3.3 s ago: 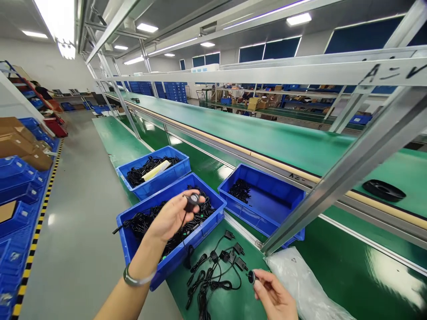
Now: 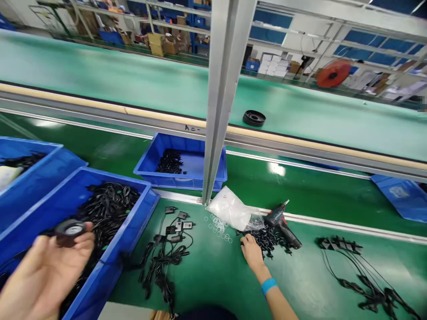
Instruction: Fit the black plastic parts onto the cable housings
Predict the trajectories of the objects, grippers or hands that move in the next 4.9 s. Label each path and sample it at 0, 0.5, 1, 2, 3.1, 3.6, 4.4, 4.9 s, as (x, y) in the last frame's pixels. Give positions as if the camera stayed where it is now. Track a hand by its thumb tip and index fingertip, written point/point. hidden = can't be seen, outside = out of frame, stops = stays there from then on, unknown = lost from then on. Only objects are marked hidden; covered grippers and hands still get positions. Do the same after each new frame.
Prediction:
black housing with cable: (69, 231) (178, 289) (170, 303) (163, 289) hidden hidden hidden hidden
small black plastic cap: hidden (194, 279) (181, 299) hidden hidden hidden hidden hidden
black housing with cable: hidden hidden hidden hidden hidden hidden (178, 294) (172, 310)
small black plastic cap: hidden hidden hidden hidden hidden hidden (216, 261) (182, 307)
left hand: (65, 243)/(86, 227) (169, 292)/(172, 280) (164, 310)/(166, 293) (160, 310)/(158, 289) unknown
right hand: (245, 245)/(240, 243) (197, 283)/(197, 278) (192, 299)/(185, 303) (168, 280)/(166, 271) (248, 229)/(246, 229) (246, 243)/(242, 240) (218, 260)/(217, 259) (191, 306)/(185, 310)

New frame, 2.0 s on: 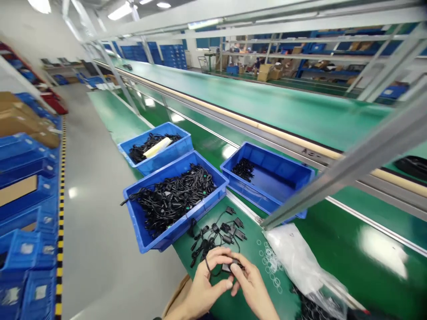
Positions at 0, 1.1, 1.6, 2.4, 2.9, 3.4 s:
black housing with cable: hidden hidden hidden (244, 281) (238, 289) (235, 288)
small black plastic cap: hidden hidden hidden (281, 288) (251, 295) (247, 292)
right hand: (234, 262)/(227, 254) (318, 290)/(313, 289) (304, 306)/(298, 297) (285, 289)/(282, 287) (258, 302)/(254, 300) (249, 294)/(250, 302)

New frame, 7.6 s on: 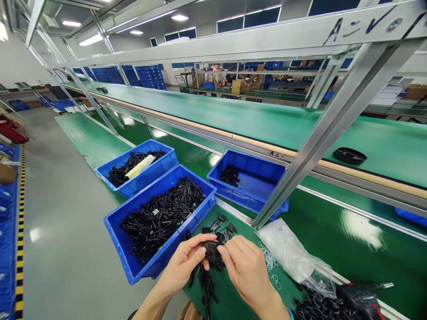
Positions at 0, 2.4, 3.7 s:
black housing with cable: hidden (173, 186) (218, 261)
small black plastic cap: hidden (250, 239) (229, 259)
left hand: (207, 247)/(215, 239) (173, 189)/(169, 181) (222, 269)/(225, 251)
right hand: (223, 248)/(228, 262) (254, 241)/(254, 242) (232, 257)/(232, 261)

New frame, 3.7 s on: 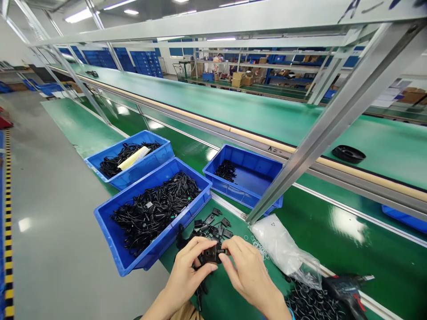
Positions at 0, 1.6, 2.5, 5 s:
black housing with cable: hidden (169, 212) (221, 276) hidden
small black plastic cap: hidden (280, 298) (231, 278) hidden
left hand: (214, 263)/(218, 245) (177, 219)/(167, 211) (226, 288)/(228, 267) (211, 256)/(226, 241)
right hand: (223, 252)/(224, 256) (283, 299)/(276, 297) (240, 285)/(233, 281) (283, 283)/(278, 280)

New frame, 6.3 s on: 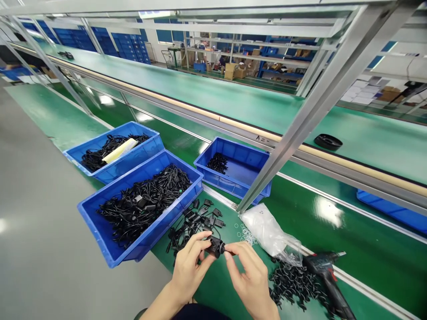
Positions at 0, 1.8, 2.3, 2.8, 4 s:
black housing with cable: hidden hidden (144, 202) (77, 208) (174, 235)
left hand: (210, 251)/(211, 249) (166, 201)/(166, 196) (146, 206)/(144, 201) (96, 206)/(73, 204) (182, 245)/(183, 228)

